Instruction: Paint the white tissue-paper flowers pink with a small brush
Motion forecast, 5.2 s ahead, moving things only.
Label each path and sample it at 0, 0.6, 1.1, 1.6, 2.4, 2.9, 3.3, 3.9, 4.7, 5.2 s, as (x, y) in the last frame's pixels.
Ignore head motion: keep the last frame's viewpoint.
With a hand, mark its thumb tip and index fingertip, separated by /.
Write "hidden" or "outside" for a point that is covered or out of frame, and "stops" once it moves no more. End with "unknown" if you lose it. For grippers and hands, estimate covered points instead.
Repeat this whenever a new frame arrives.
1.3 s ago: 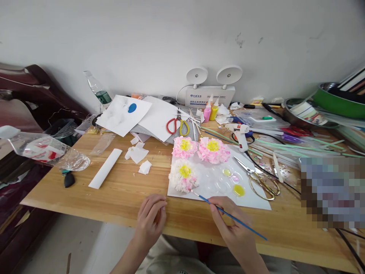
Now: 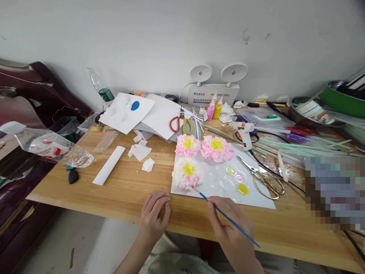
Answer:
blue-handled paintbrush: (228, 218) (223, 215) (227, 208) (237, 213) (219, 205) (223, 204) (215, 198) (239, 200) (307, 217) (251, 174)
right hand: (210, 205)/(205, 202) (210, 206)/(206, 205) (213, 199)/(211, 200) (217, 200)/(213, 201) (205, 195)/(199, 193) (206, 195)/(200, 194) (205, 192)/(200, 191) (226, 192)/(221, 191) (306, 214)/(303, 209) (264, 179)/(254, 175)

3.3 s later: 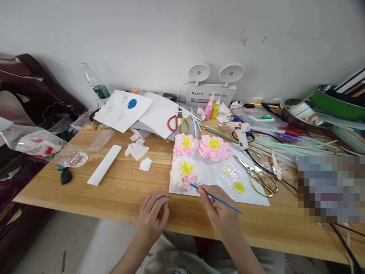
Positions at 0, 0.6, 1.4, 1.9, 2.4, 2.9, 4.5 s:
blue-handled paintbrush: (214, 197) (238, 199) (301, 214) (248, 173) (251, 171) (254, 173) (264, 177)
pink paint bottle: (208, 110) (208, 110) (208, 110) (208, 110) (208, 110) (208, 110) (223, 117)
translucent screw-on nozzle cap: (210, 103) (210, 103) (210, 103) (210, 103) (210, 103) (210, 103) (219, 99)
left hand: (163, 203)/(170, 202) (163, 202)/(169, 201) (162, 200)/(166, 199) (160, 201)/(165, 201) (161, 201)/(165, 201) (161, 201)/(166, 201) (228, 94)/(218, 105)
right hand: (204, 191)/(199, 190) (224, 191)/(219, 190) (299, 211)/(296, 206) (260, 178)/(250, 174) (255, 172)/(247, 169) (262, 174)/(255, 171) (282, 204)/(280, 199)

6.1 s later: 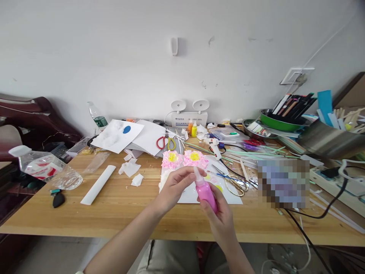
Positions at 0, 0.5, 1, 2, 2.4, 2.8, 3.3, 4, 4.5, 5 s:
blue-handled paintbrush: (232, 178) (232, 178) (232, 178) (232, 178) (232, 178) (232, 178) (229, 175) (235, 197) (257, 207) (246, 211)
pink paint bottle: (206, 196) (206, 197) (211, 200) (233, 187) (218, 156) stops
translucent screw-on nozzle cap: (198, 178) (196, 178) (183, 171) (166, 180) (164, 194) (168, 202) (174, 202) (184, 187) (191, 190) (192, 192)
left hand: (196, 174)/(204, 174) (194, 171)/(194, 165) (178, 164)/(183, 162) (160, 181)/(162, 181) (160, 190)/(161, 193) (163, 197)/(164, 198) (169, 197)/(170, 198) (179, 182)/(180, 184) (185, 187)/(186, 187) (186, 186)/(188, 187)
right hand: (202, 199)/(202, 184) (200, 201)/(204, 185) (218, 202)/(210, 189) (233, 190)/(237, 182) (217, 159)/(222, 153) (217, 160)/(220, 156) (222, 174)/(221, 176) (229, 184)/(225, 180) (230, 204)/(228, 200) (218, 203)/(215, 202)

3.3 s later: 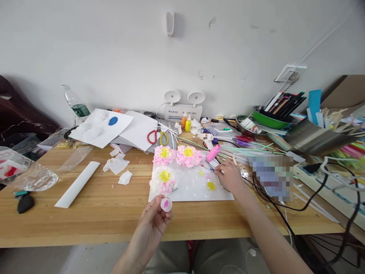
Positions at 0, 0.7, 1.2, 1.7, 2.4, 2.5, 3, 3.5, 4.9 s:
blue-handled paintbrush: (222, 172) (235, 201) (271, 221) (260, 227) (262, 230) (262, 229) (256, 228) (260, 226) (261, 225)
translucent screw-on nozzle cap: (166, 205) (177, 187) (184, 190) (186, 192) (187, 195) (188, 195) (187, 195) (186, 193) (187, 196)
left hand: (160, 199)/(162, 199) (171, 182)/(173, 184) (178, 186)/(180, 187) (180, 186)/(181, 187) (183, 189)/(183, 190) stops
right hand: (215, 170)/(213, 173) (225, 184)/(221, 179) (229, 207)/(228, 203) (215, 207)/(213, 206) (215, 207)/(212, 208) (216, 207)/(212, 209) (213, 209)/(208, 212) (215, 207)/(209, 209) (214, 209)/(210, 212)

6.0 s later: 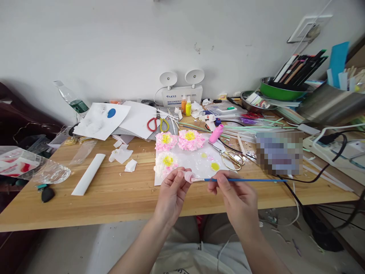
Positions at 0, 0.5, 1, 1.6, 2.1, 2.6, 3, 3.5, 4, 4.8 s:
blue-handled paintbrush: (238, 180) (229, 178) (254, 167) (247, 164) (240, 207) (235, 201) (237, 199) (238, 205) (238, 200) (238, 201)
translucent screw-on nozzle cap: (189, 177) (188, 175) (187, 175) (190, 178) (206, 186) (208, 192) (211, 192) (216, 194) (215, 192) (207, 195)
small clear nozzle tip cover: hidden hidden hidden hidden (195, 183) (194, 187) (188, 184) (199, 198) (199, 191) hidden
left hand: (183, 171)/(183, 169) (181, 171)/(180, 166) (181, 174)/(182, 171) (185, 175)/(188, 173) (196, 182)/(195, 178) (194, 187)/(196, 183) (182, 177)/(189, 187) (195, 197)/(205, 193) (194, 188)/(203, 183) (203, 190)/(208, 194)
right hand: (219, 177)/(214, 179) (225, 174)/(223, 177) (238, 161)/(237, 162) (234, 160)/(233, 160) (214, 207)/(216, 176) (208, 197)/(210, 188) (211, 200)/(216, 189) (217, 204)/(220, 185) (211, 196)/(213, 185) (203, 201)/(209, 183)

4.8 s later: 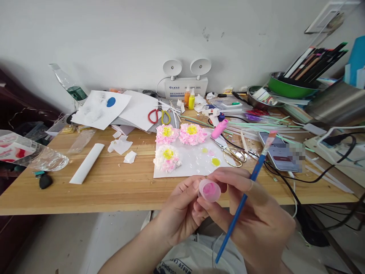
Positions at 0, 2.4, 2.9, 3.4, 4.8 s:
blue-handled paintbrush: (245, 198) hidden hidden hidden (260, 209)
translucent screw-on nozzle cap: (210, 190) (209, 193) (209, 193) (201, 184) (218, 191)
left hand: (206, 185)/(210, 189) (198, 187)/(203, 186) (200, 188)/(205, 187) (198, 181)/(201, 194) (201, 194)/(210, 190)

